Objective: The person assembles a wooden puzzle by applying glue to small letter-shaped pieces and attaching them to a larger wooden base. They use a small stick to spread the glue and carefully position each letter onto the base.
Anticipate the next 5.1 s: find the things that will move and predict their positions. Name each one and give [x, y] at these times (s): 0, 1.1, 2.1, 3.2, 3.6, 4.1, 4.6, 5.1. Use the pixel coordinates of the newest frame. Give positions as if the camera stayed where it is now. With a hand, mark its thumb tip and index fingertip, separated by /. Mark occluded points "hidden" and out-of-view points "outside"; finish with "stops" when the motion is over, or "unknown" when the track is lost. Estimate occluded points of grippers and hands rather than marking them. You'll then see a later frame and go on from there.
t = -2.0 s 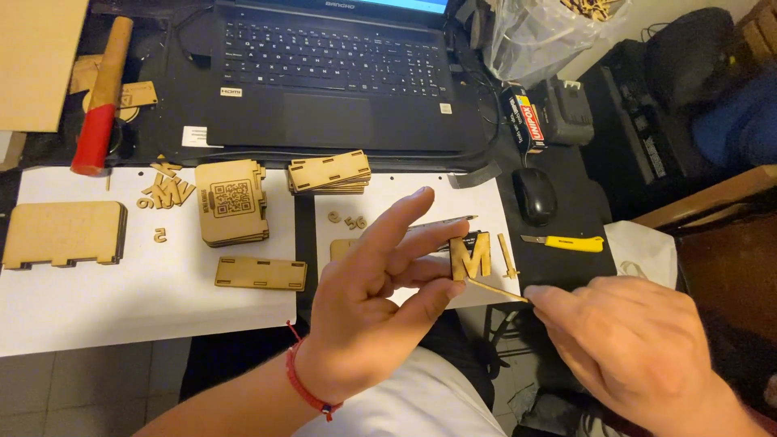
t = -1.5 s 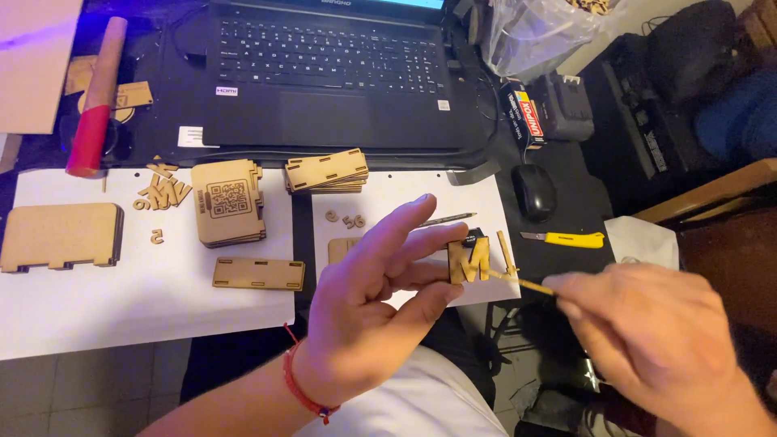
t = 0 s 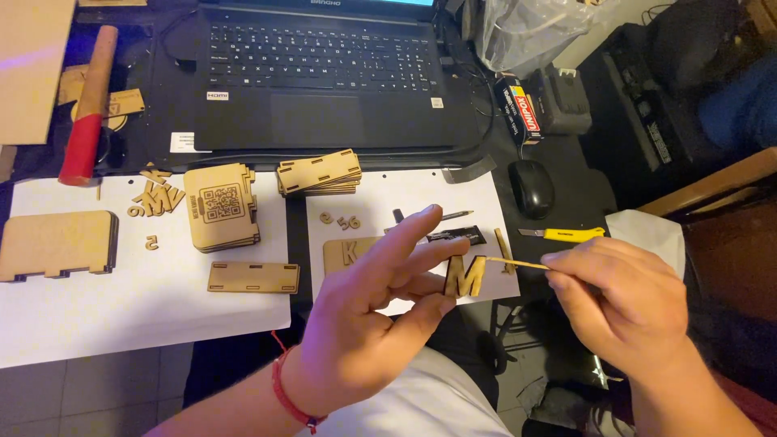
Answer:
wooden letter M: [465, 276] [352, 231] [403, 216] hidden hidden hidden hidden hidden
thin wooden glue stick: [517, 263] hidden [429, 264] [428, 264] [424, 260] [421, 259] [422, 256] [433, 260]
left hand: [446, 303]/[433, 214] [346, 246]/[314, 181] [397, 225]/[407, 187] [386, 261]/[387, 262] [396, 249]/[386, 257] [393, 252]/[391, 252] [394, 253]/[401, 239] [396, 250]/[398, 242]
right hand: [554, 271]/[550, 264] [558, 251]/[553, 249] [442, 282]/[442, 270] [443, 281]/[442, 270] [440, 277]/[440, 274] [441, 276]/[436, 273] [444, 265]/[436, 261] [459, 258]/[446, 267]

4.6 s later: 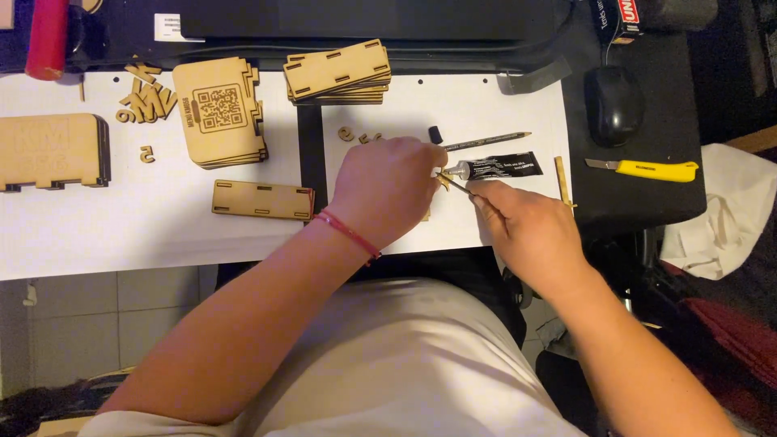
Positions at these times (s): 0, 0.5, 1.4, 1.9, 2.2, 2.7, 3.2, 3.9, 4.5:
wooden letter M: hidden hidden hidden [404, 202] [402, 203] [410, 206] [461, 224] [493, 229] [503, 233]
thin wooden glue stick: [459, 186] [472, 192] [557, 157] [546, 181] [502, 219] [500, 228] [513, 222] [512, 230] [516, 239]
left hand: [425, 180]/[435, 164] [428, 177]/[431, 167] [431, 173]/[437, 159] [377, 210]/[364, 223] [406, 214]/[388, 193] [392, 219]/[398, 191] [431, 243]/[453, 208] [466, 255]/[481, 209] [479, 258]/[488, 208]
right hand: [485, 198]/[476, 193] [506, 191]/[488, 201] [585, 180]/[568, 176] [562, 210]/[551, 210] [520, 235]/[508, 235] [512, 235]/[502, 239] [537, 239]/[538, 237] [543, 263]/[547, 250] [548, 279]/[554, 263]

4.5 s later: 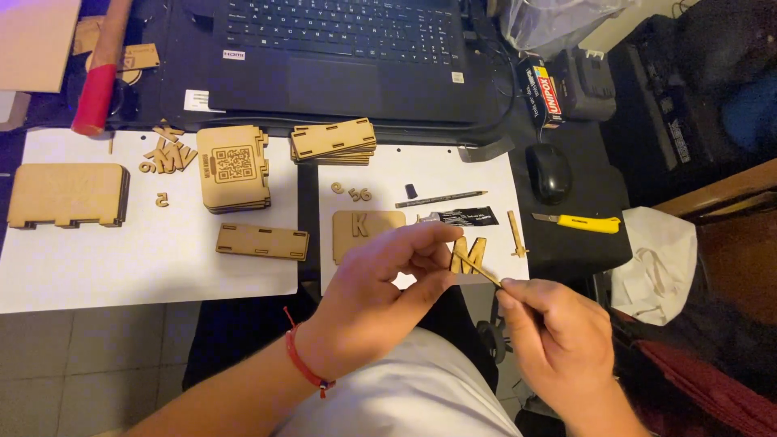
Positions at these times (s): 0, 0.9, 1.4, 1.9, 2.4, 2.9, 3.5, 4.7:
wooden letter M: [467, 255] [478, 255] [477, 258] [482, 268] [476, 268] [470, 263] [468, 261] [464, 252]
thin wooden glue stick: [480, 269] [497, 281] [499, 289] [498, 296] [502, 285] [492, 283] [485, 277] [487, 275]
left hand: [451, 276]/[456, 238] [462, 279]/[460, 238] [464, 283]/[462, 241] [464, 294]/[462, 250] [459, 289]/[457, 252] [452, 285]/[448, 250] [450, 280]/[452, 246] [443, 275]/[446, 234]
right hand: [506, 301]/[510, 288] [528, 311]/[531, 297] [528, 316]/[534, 307] [526, 319]/[529, 310] [531, 314]/[536, 304] [519, 315]/[519, 298] [513, 308]/[516, 294] [517, 306]/[517, 291]

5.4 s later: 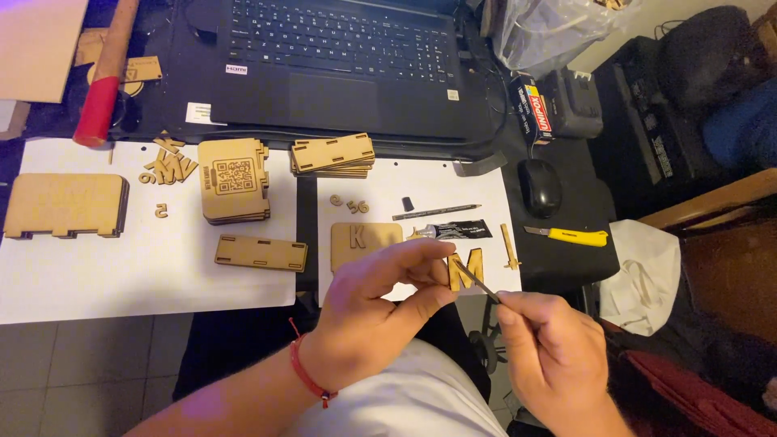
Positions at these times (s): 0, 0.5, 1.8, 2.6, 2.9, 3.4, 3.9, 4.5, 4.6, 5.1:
wooden letter M: [465, 269] [472, 279] [475, 287] [475, 298] [473, 293] [467, 288] [467, 289] [459, 283] [459, 283] [455, 289]
thin wooden glue stick: [478, 283] [520, 280] [498, 285] [503, 283] [509, 287] [507, 312] [492, 306] [486, 305] [487, 308] [480, 316]
left hand: [450, 291]/[451, 251] [450, 294]/[460, 262] [457, 305]/[468, 264] [460, 318]/[466, 272] [458, 316]/[464, 271] [454, 319]/[454, 265] [458, 326]/[449, 271] [456, 324]/[435, 270] [455, 323]/[433, 268] [452, 325]/[431, 278]
right hand: [507, 315]/[508, 300] [547, 296]/[542, 286] [535, 301]/[537, 288] [536, 293]/[536, 280] [541, 296]/[545, 285] [539, 315]/[541, 304] [519, 323]/[527, 312] [511, 331]/[520, 324] [515, 331]/[517, 319] [511, 338]/[504, 320]

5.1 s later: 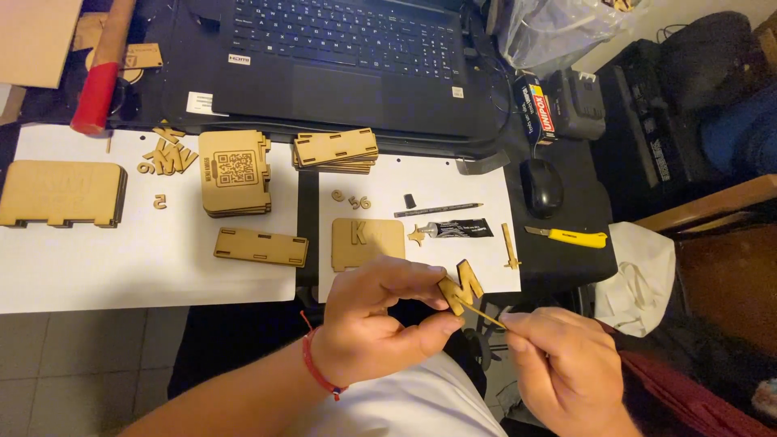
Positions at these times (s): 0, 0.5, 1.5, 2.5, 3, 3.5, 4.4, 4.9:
wooden letter M: [460, 288] [458, 288] [457, 292] [383, 231] [395, 234] [389, 231] [388, 218] [385, 212]
thin wooden glue stick: [483, 314] [491, 315] [504, 320] [443, 331] [428, 338] [430, 334] [383, 291] [383, 291]
left hand: [455, 324]/[436, 276] [454, 323]/[437, 277] [449, 319]/[436, 273] [383, 245]/[374, 224] [396, 236]/[386, 233] [396, 234]/[381, 229] [358, 237]/[354, 241] [371, 234]/[371, 221]
right hand: [514, 337]/[507, 319] [523, 334]/[520, 319] [537, 330]/[539, 318] [478, 327]/[466, 329] [465, 330]/[457, 327] [465, 320]/[457, 320] [412, 270]/[412, 276] [420, 262]/[418, 269]

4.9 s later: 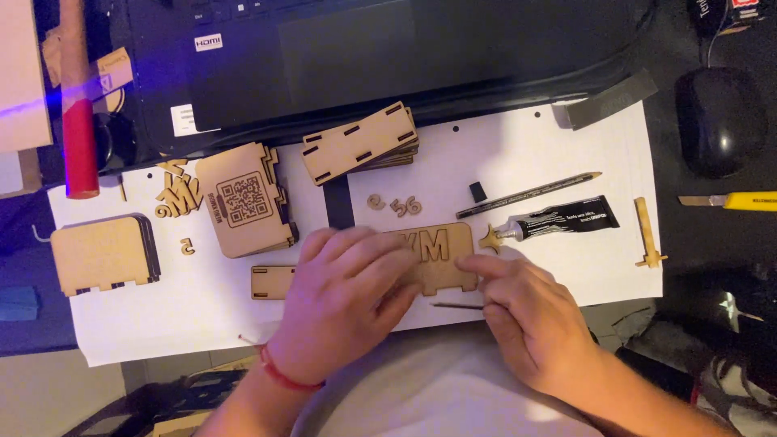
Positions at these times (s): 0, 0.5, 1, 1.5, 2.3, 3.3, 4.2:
wooden letter M: [433, 245] [434, 240] [436, 238] [434, 237] [433, 236] [435, 231] [434, 221]
left hand: [416, 277]/[415, 259] [422, 248]/[429, 229] [432, 249]/[429, 230] [423, 254]/[427, 224] [422, 248]/[425, 225] [419, 249]/[421, 224] [428, 233]/[423, 235]
right hand: [492, 301]/[491, 308] [480, 293]/[479, 306] [480, 293]/[481, 303] [480, 289]/[479, 302] [479, 289]/[481, 302] [482, 291]/[483, 302] [466, 293]/[483, 305]

